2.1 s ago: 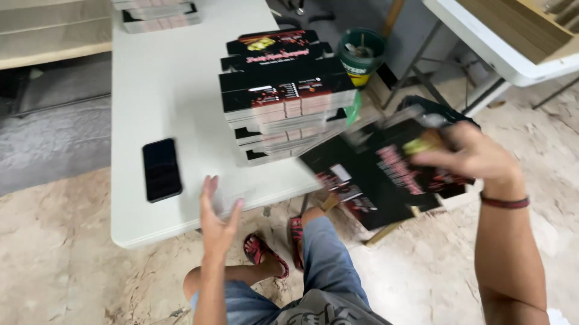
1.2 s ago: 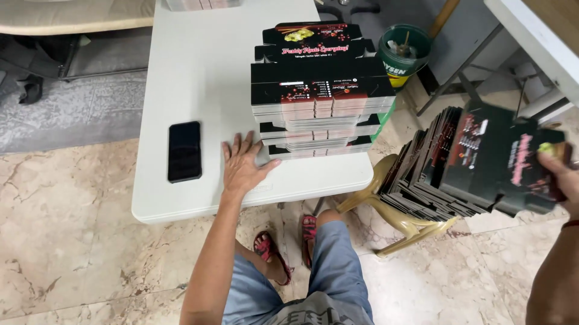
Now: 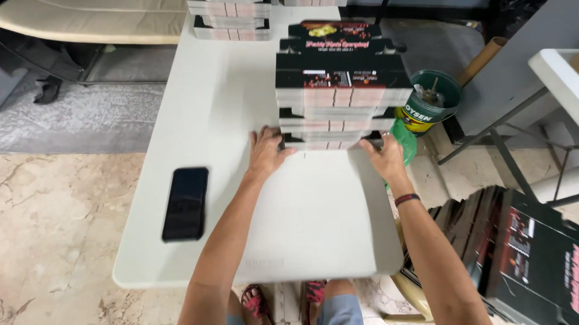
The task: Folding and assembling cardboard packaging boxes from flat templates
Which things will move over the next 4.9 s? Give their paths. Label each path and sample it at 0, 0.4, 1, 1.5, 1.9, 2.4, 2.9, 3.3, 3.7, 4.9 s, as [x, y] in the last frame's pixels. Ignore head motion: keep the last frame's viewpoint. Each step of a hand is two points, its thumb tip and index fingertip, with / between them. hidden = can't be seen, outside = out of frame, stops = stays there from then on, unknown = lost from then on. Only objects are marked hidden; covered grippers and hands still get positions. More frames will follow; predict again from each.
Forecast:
tall stack of flat black box templates: [338, 86] [325, 27] [320, 0] outside outside [311, 1] stops
left hand: [295, 151]/[285, 140] [287, 88]/[281, 87] [288, 50]/[281, 50] [286, 46]/[279, 48] [289, 46]/[281, 46] [297, 74]/[288, 60] [293, 145]/[284, 131] [286, 192]/[283, 185] [288, 199]/[287, 194] unknown
right hand: [359, 142]/[374, 140] [346, 80]/[359, 74] [339, 40]/[353, 33] [336, 37]/[349, 29] [338, 34]/[351, 30] [328, 60]/[344, 35] [317, 139]/[325, 113] [320, 191]/[327, 176] [324, 199]/[329, 184] [350, 280]/[355, 268]

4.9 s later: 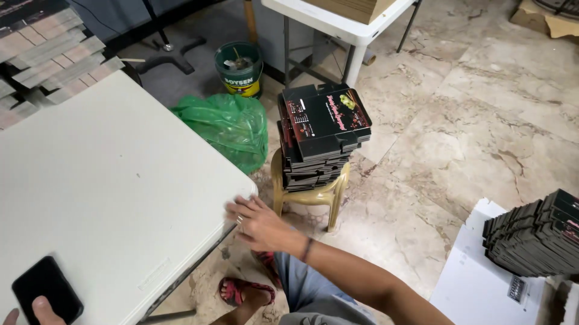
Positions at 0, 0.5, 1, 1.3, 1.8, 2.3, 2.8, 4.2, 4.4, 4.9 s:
bundle of flat black box templates: [326, 117] [326, 117] [325, 119] [325, 117] [324, 117] [240, 145] [157, 207] [170, 191] stops
thin bundle of flat black box templates: hidden hidden hidden hidden hidden [312, 131] [312, 131] [324, 127] [322, 124] [314, 110]
right hand: [236, 237]/[236, 225] [357, 114]/[371, 115] [350, 122]/[364, 131] [353, 112]/[367, 118] [352, 110]/[360, 114] [271, 136]/[276, 117] [164, 187]/[141, 173] [338, 126]/[364, 122] [337, 124]/[365, 114] [332, 93]/[339, 91]

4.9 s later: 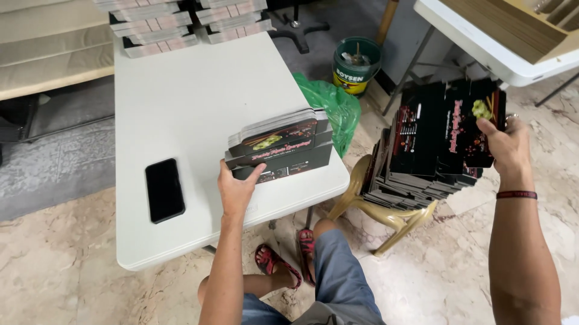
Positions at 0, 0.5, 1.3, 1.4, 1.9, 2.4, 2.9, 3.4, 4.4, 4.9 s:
bundle of flat black box templates: [279, 148] [280, 149] [279, 149] [278, 148] [278, 146] [280, 147] [280, 147] [280, 152] [282, 215] [262, 254]
thin bundle of flat black box templates: [447, 128] [294, 97] [256, 117] hidden hidden hidden hidden hidden hidden hidden
left hand: [262, 165]/[238, 157] [265, 166]/[234, 156] [265, 163]/[228, 153] [265, 160]/[212, 148] [255, 162]/[221, 136] [258, 165]/[236, 149] [260, 164]/[241, 157] [261, 167]/[243, 159] [236, 243]/[238, 218] [258, 284]/[250, 298]
right hand: [477, 119]/[484, 119] [312, 94]/[307, 84] [270, 106]/[288, 117] [267, 109]/[287, 120] [299, 135]/[301, 104] [298, 145]/[313, 106] [303, 140]/[318, 127] [242, 161]/[230, 98] [301, 206]/[314, 177] unknown

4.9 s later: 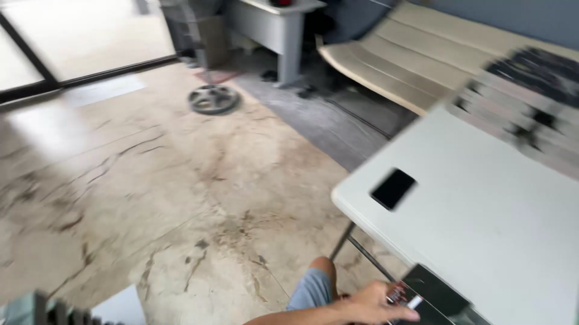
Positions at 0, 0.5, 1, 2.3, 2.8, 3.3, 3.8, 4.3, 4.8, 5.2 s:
bundle of flat black box templates: [443, 302] [509, 260] [556, 284] [559, 278] [554, 283] [563, 277] [561, 276] [560, 275] [561, 280] [568, 283]
left hand: [416, 311]/[394, 309] [461, 251]/[433, 200] [525, 258]/[557, 226] [540, 251]/[542, 224] [538, 233]/[517, 235] [530, 255]/[536, 233] [536, 254]/[532, 236] [534, 256]/[537, 235] [536, 259]/[534, 240] [539, 264]/[539, 246]

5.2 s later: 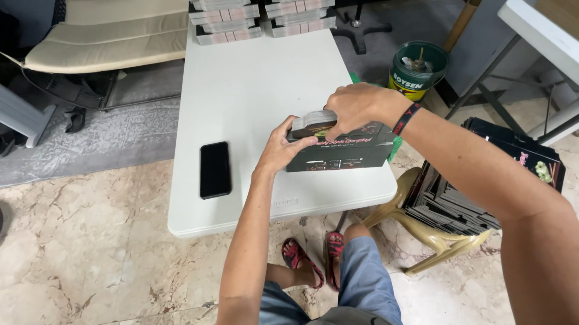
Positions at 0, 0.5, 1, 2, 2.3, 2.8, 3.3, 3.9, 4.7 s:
bundle of flat black box templates: [340, 143] [326, 204] [326, 283] [310, 316] [303, 319] outside outside outside outside
left hand: [319, 146]/[309, 131] [285, 223]/[288, 197] [301, 278]/[292, 289] [296, 314]/[288, 319] outside/[269, 316] [282, 279]/[273, 292] [274, 284]/[266, 298] [259, 284]/[263, 292] [242, 297]/[251, 322]
right hand: [324, 147]/[336, 123] [361, 196]/[382, 204] [387, 235]/[384, 242] [315, 275]/[328, 262] [306, 292]/[316, 273] [291, 322]/[303, 291] [289, 321]/[308, 299] [282, 323]/[294, 300] outside

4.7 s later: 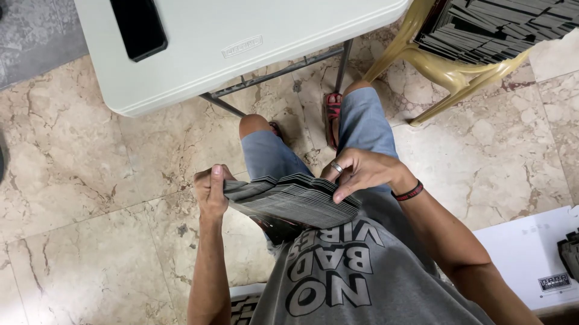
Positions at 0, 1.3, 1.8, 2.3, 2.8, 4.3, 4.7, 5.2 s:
right hand: [336, 201]/[321, 188] [328, 196]/[311, 173] [325, 175]/[309, 170] [325, 199]/[306, 175] [324, 176]/[303, 172] [318, 197]/[303, 170] [319, 182]/[306, 163] [320, 177]/[307, 164]

